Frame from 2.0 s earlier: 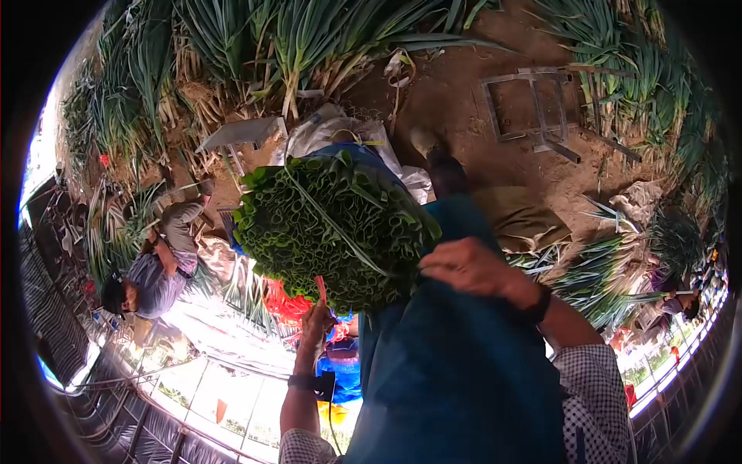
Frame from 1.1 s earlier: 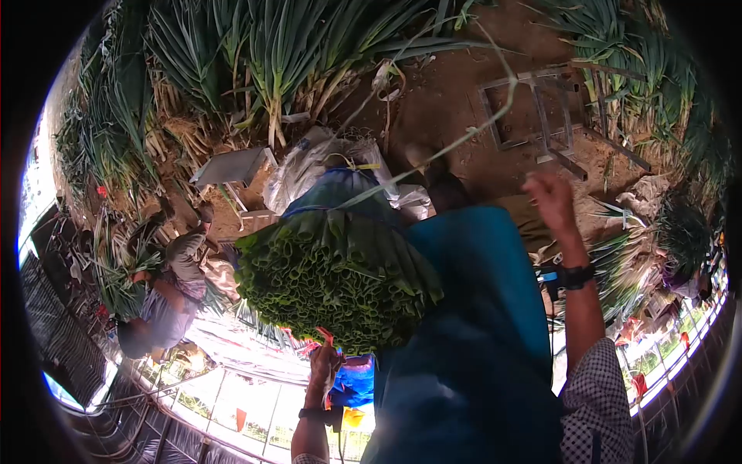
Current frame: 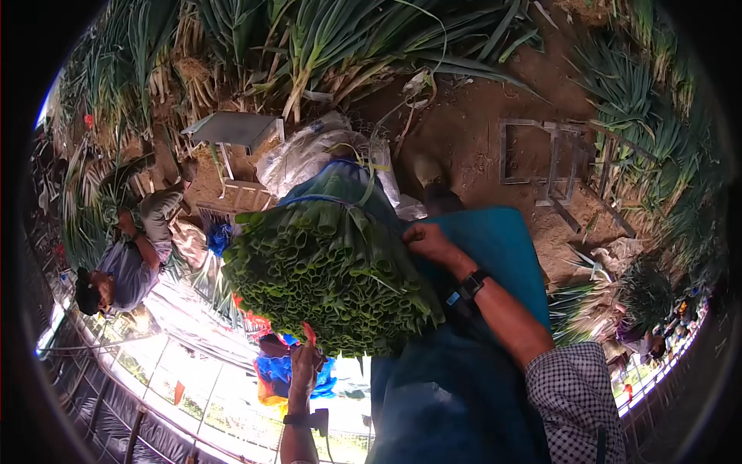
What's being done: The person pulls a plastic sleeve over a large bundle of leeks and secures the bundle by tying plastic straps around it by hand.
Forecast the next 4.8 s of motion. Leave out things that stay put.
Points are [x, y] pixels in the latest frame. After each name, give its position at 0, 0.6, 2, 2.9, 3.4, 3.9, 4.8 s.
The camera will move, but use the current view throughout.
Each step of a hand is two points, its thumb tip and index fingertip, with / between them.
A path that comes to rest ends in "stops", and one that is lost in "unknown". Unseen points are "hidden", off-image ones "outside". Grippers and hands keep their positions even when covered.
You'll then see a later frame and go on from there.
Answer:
large bundle of leeks: [330, 267] [307, 298] [303, 284] [287, 315] [305, 297] [284, 320] [288, 324]
blue mesh sleeve: [342, 188] hidden [267, 213] [243, 257] [263, 233] [242, 273] [251, 299]
red plastic strap: [308, 334] [290, 361] [292, 359] [279, 376] [295, 376] [295, 377] [312, 394]
left hand: [308, 341]/[314, 358] [287, 375]/[301, 384] [294, 371]/[308, 381] [286, 392]/[299, 397] [298, 388]/[312, 395] [297, 387]/[309, 396] [312, 407]/[324, 407]
right hand: [405, 246]/[404, 243] [400, 265]/[392, 268] [327, 224]/[334, 221] [318, 259]/[332, 259] [290, 221]/[302, 215] [264, 326]/[266, 319] [275, 268]/[275, 264]

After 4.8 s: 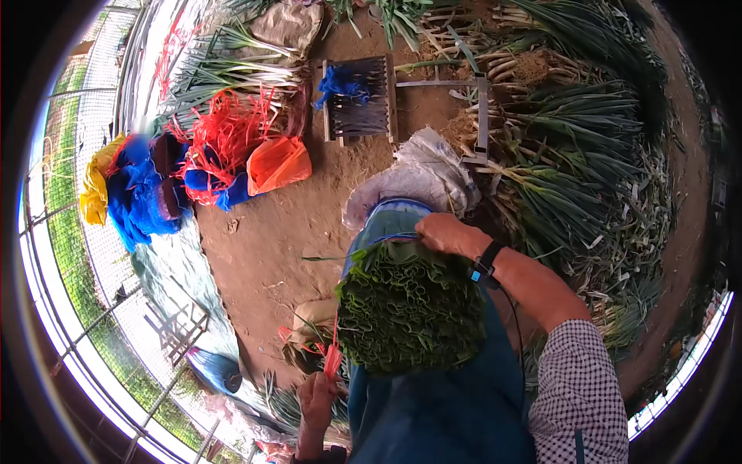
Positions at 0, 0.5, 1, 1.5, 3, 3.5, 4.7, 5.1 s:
large bundle of leeks: [408, 296] [388, 291] [387, 298] [367, 314] [392, 288] [359, 314] [334, 352] [366, 355]
blue mesh sleeve: [392, 224] [369, 228] [364, 218] [338, 243] [328, 266] [306, 301] [286, 311] [356, 301]
red plastic strap: [333, 360] [325, 348] [321, 354] [305, 348] [271, 296] [259, 281] [253, 319] [251, 328]
left hand: [319, 373]/[336, 383] [310, 360]/[330, 371] [305, 369]/[324, 379] [292, 363]/[314, 371] [323, 281]/[335, 279] [347, 328]/[366, 321] [271, 332]/[280, 320] [276, 332]/[293, 321]
right hand: [427, 240]/[426, 236] [428, 251]/[424, 246] [325, 257]/[333, 253] [417, 211]/[418, 221] [293, 327]/[294, 326] [275, 305]/[278, 309] [291, 334]/[288, 337] [307, 340]/[303, 332]

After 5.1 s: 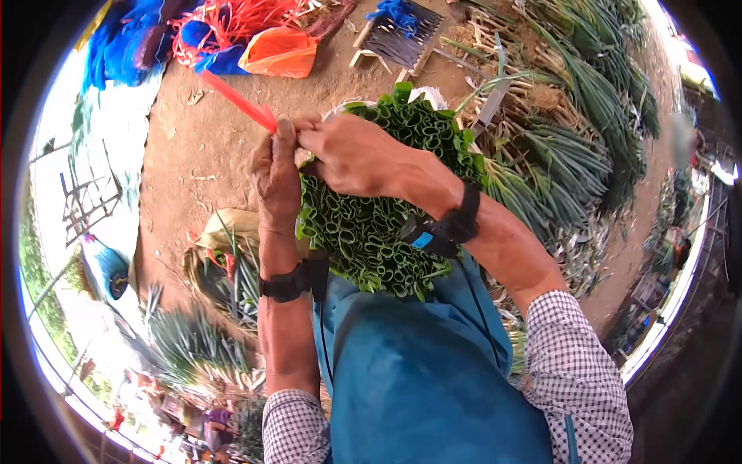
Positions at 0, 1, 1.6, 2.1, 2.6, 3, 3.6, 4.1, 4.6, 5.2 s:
large bundle of leeks: [385, 203] [412, 204] [409, 198] [418, 215] [425, 215] [413, 209] [417, 213] [423, 210] stops
blue mesh sleeve: [376, 151] [462, 211] [459, 186] hidden hidden hidden hidden hidden hidden [388, 132]
red plastic strap: [246, 107] [349, 123] [359, 102] [315, 108] [316, 102] [293, 100] [334, 103] [302, 107] [314, 125] [347, 174]
long loose leek leaf: hidden [477, 260] [477, 269] [676, 336] [584, 330] [551, 333] [524, 330] [565, 244] hidden hidden
left hand: [281, 124]/[310, 123] [360, 131]/[352, 156] [350, 121]/[346, 147] [321, 114]/[318, 139] [325, 122]/[324, 150] [303, 123]/[306, 148] [336, 126]/[327, 149] [310, 126]/[318, 156] [322, 150]/[334, 187] [360, 202]/[368, 248]
right hand: [310, 158]/[309, 147] [455, 314]/[455, 303] [438, 277]/[436, 278] [658, 436]/[666, 428] [557, 349]/[555, 352] [549, 337]/[544, 342] [540, 368]/[541, 368] [515, 270]/[514, 265] [474, 103]/[460, 94] [393, 144]/[392, 146]

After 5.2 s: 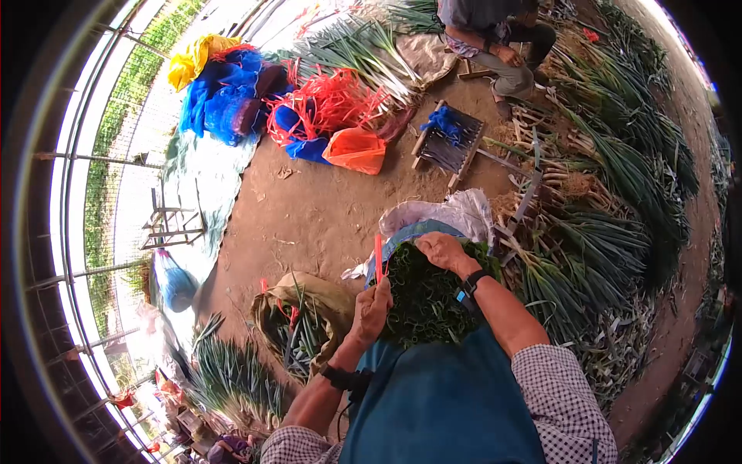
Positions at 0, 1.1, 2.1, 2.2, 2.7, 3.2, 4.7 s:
large bundle of leeks: [431, 288] [393, 296] [380, 298] [376, 299] [380, 300] [400, 288] [408, 290]
blue mesh sleeve: [412, 235] [346, 270] [354, 286] [352, 289] [356, 291] [383, 278] [379, 281]
red plastic strap: [378, 260] [336, 219] [341, 218] [342, 214] [351, 220] [425, 204] [455, 205]
left hand: [382, 275]/[386, 303] [328, 297]/[333, 293] [387, 317]/[390, 317] [382, 319]/[386, 322] [400, 310]/[395, 323] [428, 315]/[421, 327] [401, 327]/[399, 323]
right hand: [421, 243]/[422, 244] [346, 233]/[344, 240] [349, 223]/[348, 232] [354, 222]/[352, 231] [364, 232]/[364, 239] [436, 220]/[432, 227] [450, 176]/[450, 186]

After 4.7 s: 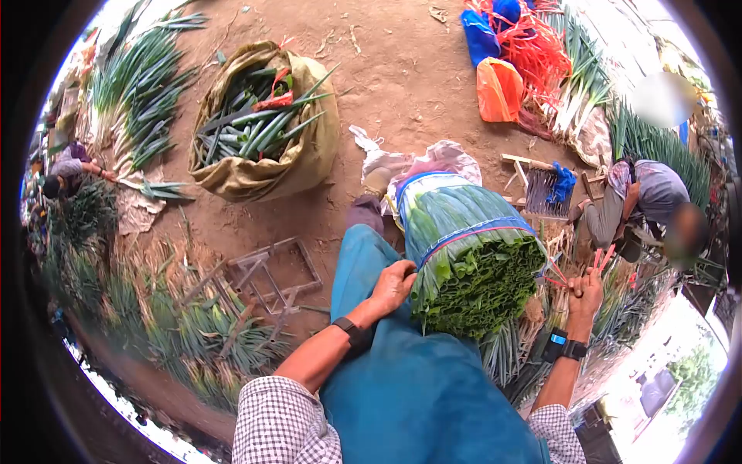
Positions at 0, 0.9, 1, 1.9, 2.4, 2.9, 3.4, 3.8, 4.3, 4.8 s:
large bundle of leeks: [470, 261] [481, 265] [484, 269] [507, 284] [528, 280] [550, 289] [542, 298] [530, 282] [555, 264] [528, 246]
blue mesh sleeve: [454, 218] [469, 212] [473, 214] [508, 224] [548, 223] [584, 254] [564, 265] [553, 249] [569, 235] [540, 204]
red plastic strap: [574, 276] [584, 262] [590, 274] [591, 285] [597, 295] [590, 303] [568, 303] [557, 311] [575, 283] [564, 270]
left hand: [416, 274]/[414, 267] [442, 278]/[427, 285] [441, 278]/[424, 283] [464, 277]/[440, 280] [478, 235]/[474, 216] [546, 310]/[564, 308] [556, 299]/[544, 299] [547, 298]/[545, 294] [550, 295]/[557, 296] [444, 215]/[441, 208]
right hand: [599, 269]/[590, 269] [580, 277]/[571, 277] [586, 288]/[576, 289] [585, 293]/[577, 290] [594, 301]/[584, 298] [579, 313]/[574, 310] [570, 308]/[563, 304] [537, 311]/[537, 310] [586, 300]/[582, 293] [577, 290]/[567, 288]

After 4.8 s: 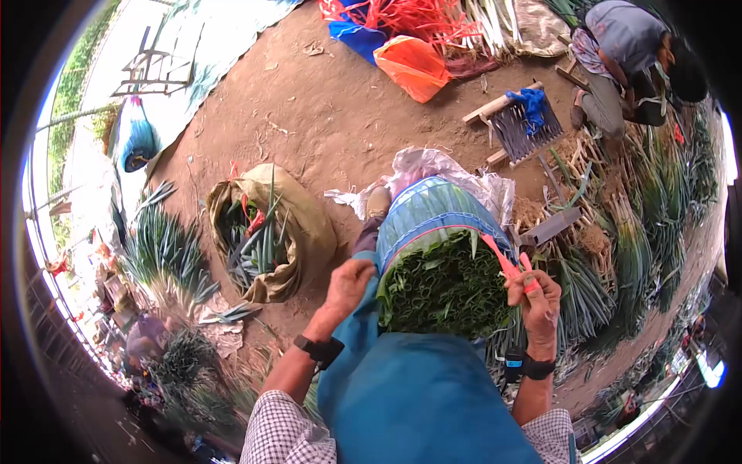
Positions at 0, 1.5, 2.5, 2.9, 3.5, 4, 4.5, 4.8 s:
large bundle of leeks: [441, 267] [454, 305] [462, 315] [481, 311] [493, 312] [496, 316] [492, 307] [484, 305]
blue mesh sleeve: [436, 213] [444, 253] [449, 262] [482, 256] [500, 260] [504, 258] [523, 280] [514, 285]
red plastic strap: [508, 262] [531, 323] [539, 308] [536, 294] [505, 348] [533, 274] [519, 248] [519, 257]
left hand: [372, 269]/[369, 263] [410, 318]/[399, 330] [417, 326]/[401, 333] [440, 305]/[433, 275] [492, 337]/[526, 308] [504, 282]/[494, 295] [507, 258]/[503, 267] [510, 264]/[503, 274]
right hand: [535, 276]/[522, 279] [578, 318]/[566, 321] [584, 304]/[575, 304] [572, 288]/[563, 288] [513, 342]/[506, 335] [571, 286]/[564, 281] [487, 324]/[484, 319] [474, 326]/[471, 319]

